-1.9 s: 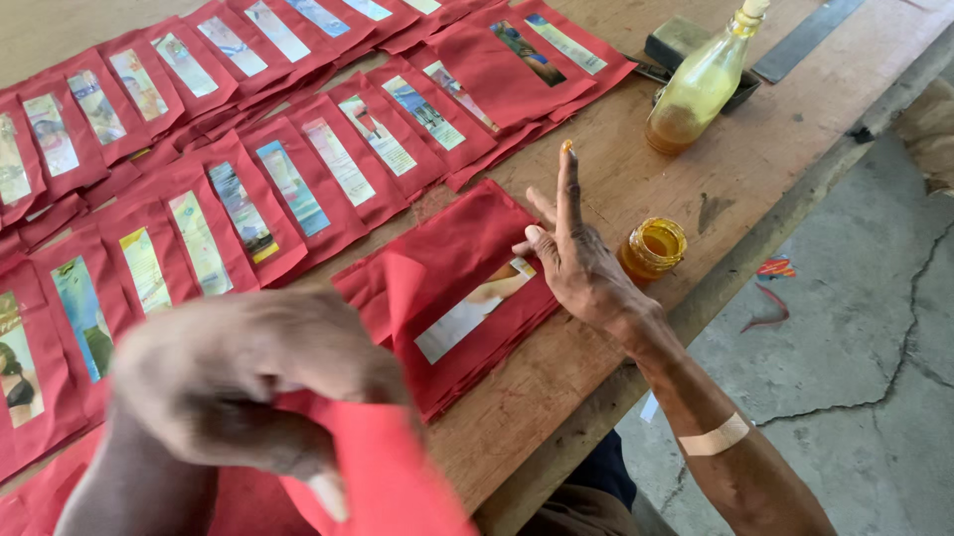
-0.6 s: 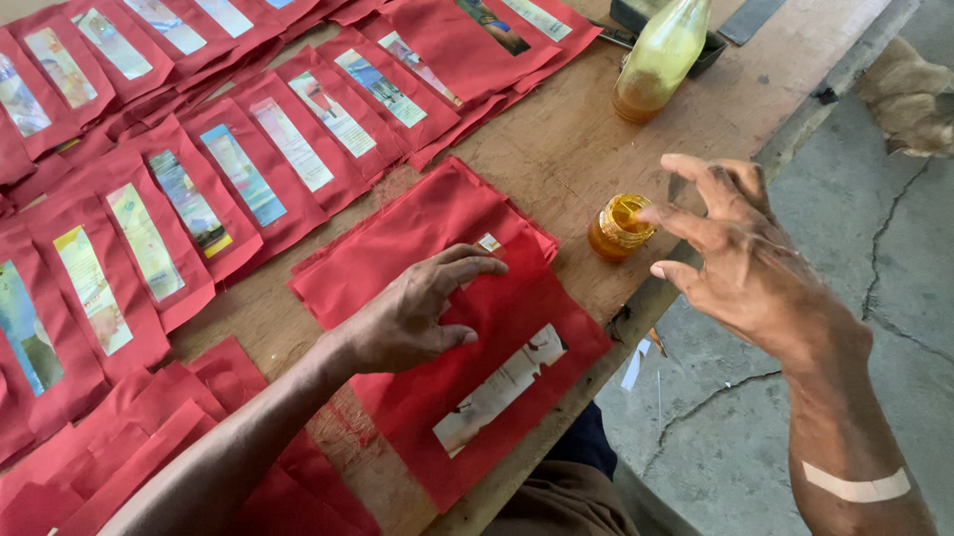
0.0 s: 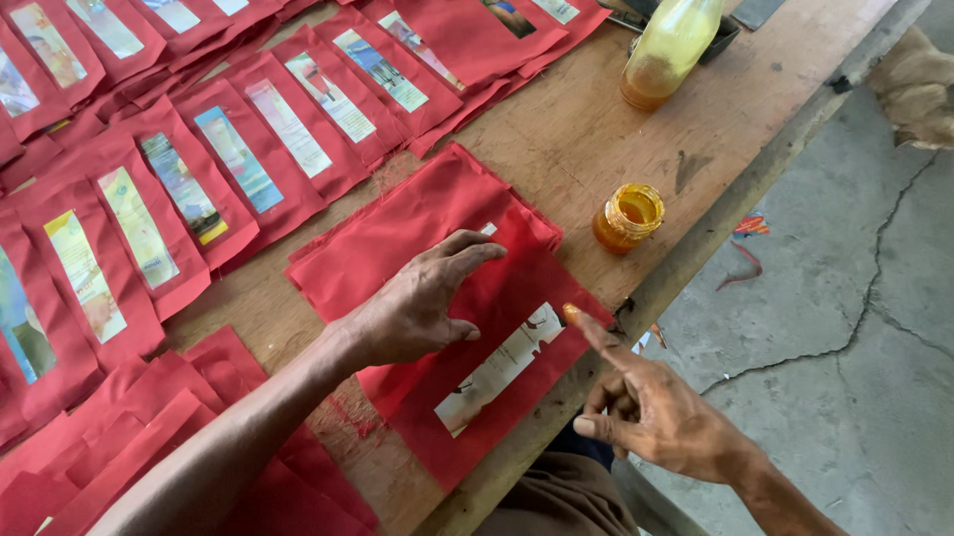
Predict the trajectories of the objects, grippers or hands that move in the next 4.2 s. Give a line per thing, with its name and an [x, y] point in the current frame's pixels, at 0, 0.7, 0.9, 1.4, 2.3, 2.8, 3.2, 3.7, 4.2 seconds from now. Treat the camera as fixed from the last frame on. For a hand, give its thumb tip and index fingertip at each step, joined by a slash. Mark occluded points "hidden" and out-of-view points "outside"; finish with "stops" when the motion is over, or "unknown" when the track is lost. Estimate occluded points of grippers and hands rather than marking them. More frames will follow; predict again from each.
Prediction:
red cloth piece with white, dark-marked printed strip: [480, 350] [467, 352] [467, 353] [466, 358] [464, 351] [463, 355] [464, 355] [469, 353] [404, 68]
left hand: [475, 336]/[506, 253] [474, 338]/[506, 255] [475, 339]/[504, 252] [475, 342]/[505, 254] [474, 339]/[501, 256] [476, 338]/[504, 256] [477, 343]/[503, 256] [469, 339]/[505, 317] [396, 108]/outside
right hand: [571, 424]/[578, 298] [542, 476]/[512, 368] [515, 499]/[485, 393] [566, 405]/[556, 340] [481, 456]/[453, 408] [477, 456]/[447, 403] [543, 395]/[517, 342] [544, 473]/[521, 436] [504, 478]/[485, 445]

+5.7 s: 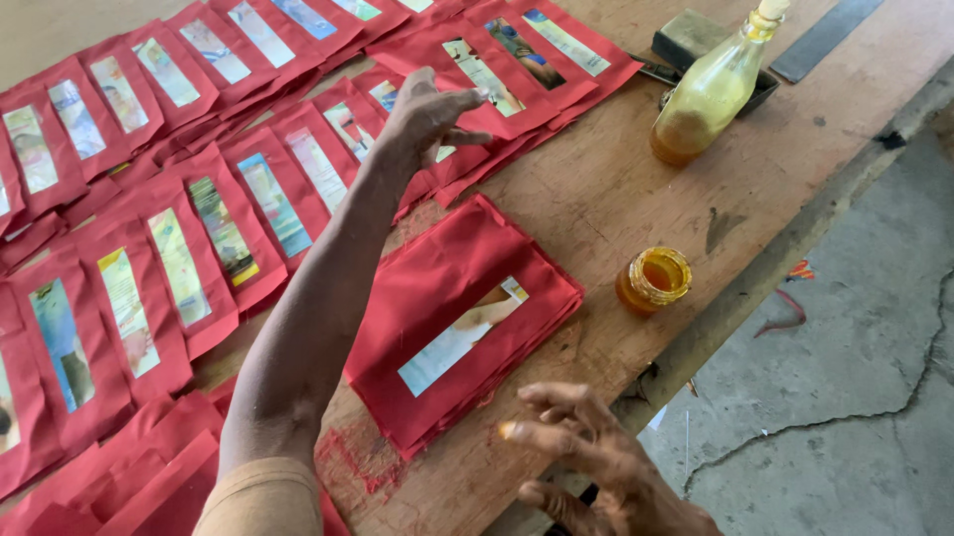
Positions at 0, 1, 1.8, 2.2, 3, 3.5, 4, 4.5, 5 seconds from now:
red cloth piece with white, dark-marked printed strip: [459, 86] [445, 120] stops
red cloth piece with pale blue and tan printed strip: [450, 316] [450, 316] [450, 316] [450, 316] [442, 320] [442, 319] [437, 325] [502, 417] [440, 426]
left hand: [482, 89]/[444, 74] [484, 398]/[498, 362] [395, 237]/[386, 242] [366, 235]/[372, 236] [414, 223]/[417, 229] [421, 224]/[436, 188] [440, 228]/[446, 214] [413, 406]/[441, 381] [482, 359]/[502, 314]
right hand: [523, 497]/[509, 430] [560, 490]/[525, 376] [550, 472]/[564, 373] [536, 396]/[567, 311] [512, 273]/[539, 185] [513, 274]/[530, 193] [501, 294]/[524, 203] [536, 232]/[548, 175] [552, 250]/[555, 177]

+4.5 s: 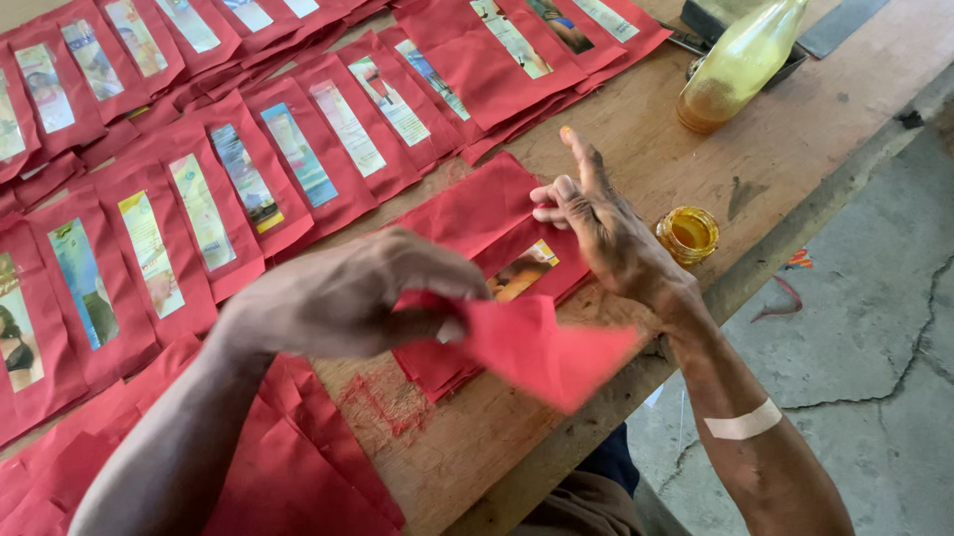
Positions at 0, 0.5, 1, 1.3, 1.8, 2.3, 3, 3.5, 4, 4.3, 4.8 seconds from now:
red cloth piece with pale blue and tan printed strip: [537, 345] [468, 366] [496, 367] [560, 371] [518, 332] [518, 355] [510, 351] [510, 355] [516, 357] [519, 351] [518, 348]
left hand: [452, 334]/[480, 310] [509, 301]/[527, 261] [520, 345]/[552, 316] [518, 351]/[542, 288] [492, 315]/[539, 261] [503, 350]/[547, 271] [491, 343]/[532, 275] [490, 344]/[534, 277] [492, 346]/[534, 276] [493, 341]/[530, 278] [487, 354]/[517, 297]
right hand: [566, 178]/[573, 128] [585, 191]/[585, 125] [690, 299]/[691, 247] [697, 288]/[676, 231] [797, 301]/[882, 239] [633, 450]/[639, 324] [548, 478]/[545, 370] [562, 447]/[549, 376] [570, 402]/[545, 352] [523, 458]/[495, 406] [508, 469]/[481, 411]

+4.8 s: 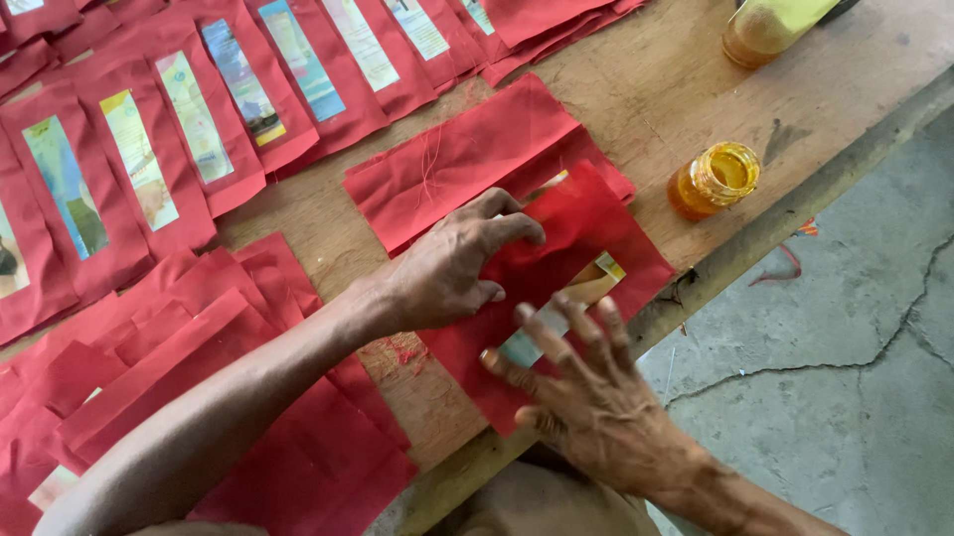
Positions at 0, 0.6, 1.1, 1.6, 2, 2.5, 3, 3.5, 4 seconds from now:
red cloth piece with pale blue and tan printed strip: [537, 292] [533, 294] [511, 236] outside outside outside outside stops
left hand: [500, 297]/[539, 237] [499, 297]/[545, 251] [469, 221]/[513, 170] outside outside outside outside [449, 65]/[438, 36] [501, 99]/[552, 138]
right hand: [516, 414]/[492, 354] [616, 317]/[607, 254] [559, 445]/[545, 404] [532, 411]/[523, 384] [547, 393]/[532, 369] [559, 399]/[540, 373] [595, 330]/[591, 283] [596, 214]/[629, 135] [523, 177]/[597, 68]

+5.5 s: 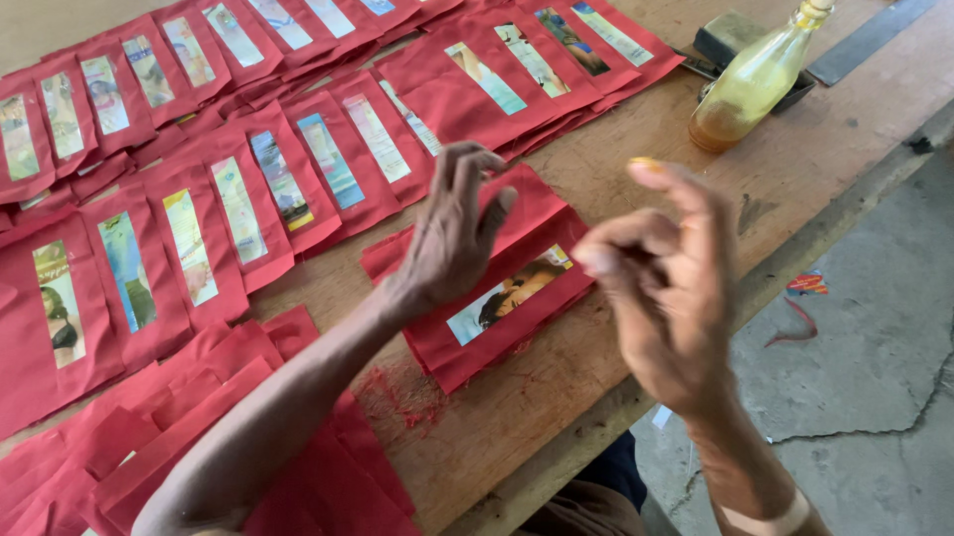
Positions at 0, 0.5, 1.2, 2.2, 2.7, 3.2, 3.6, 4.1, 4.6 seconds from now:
red cloth piece with a woman's face on its strip: [492, 272] [488, 272] [489, 271] [492, 276] [494, 280] [492, 275] [492, 279] [431, 430] [493, 365]
left hand: [514, 197]/[501, 172] [491, 221]/[477, 197] [476, 207]/[484, 192] [503, 237]/[504, 231] [518, 239]/[512, 191] [505, 204]/[482, 212] [511, 261]/[500, 246] [264, 421]/[306, 451] [507, 284]/[510, 281]
right hand: [598, 247]/[646, 180] [669, 419]/[653, 372] [757, 435]/[749, 364] [580, 175]/[575, 137] [579, 184]/[563, 156] [594, 134]/[590, 99] [556, 137]/[536, 131] [538, 160]/[529, 152] [606, 205]/[549, 135]

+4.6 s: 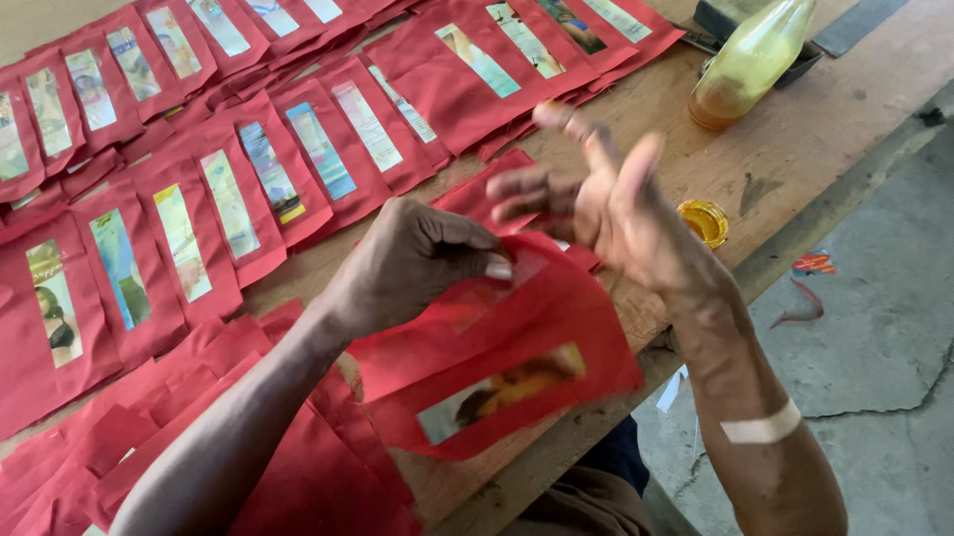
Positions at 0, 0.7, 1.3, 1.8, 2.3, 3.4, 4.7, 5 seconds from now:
red cloth piece with a woman's face on its strip: [492, 354] [485, 345] [604, 358] [570, 371] [565, 347] [556, 339] stops
left hand: [503, 273]/[507, 269] [427, 141]/[425, 75] [517, 446]/[610, 423] [561, 383]/[611, 294] [529, 339]/[587, 274] [524, 335]/[567, 269] stops
right hand: [602, 189]/[544, 117] [556, 300]/[572, 175] [706, 261]/[710, 186] [704, 289]/[700, 237] [735, 288]/[734, 233] [588, 472]/[577, 364] [562, 437]/[549, 381] [561, 440]/[543, 384]

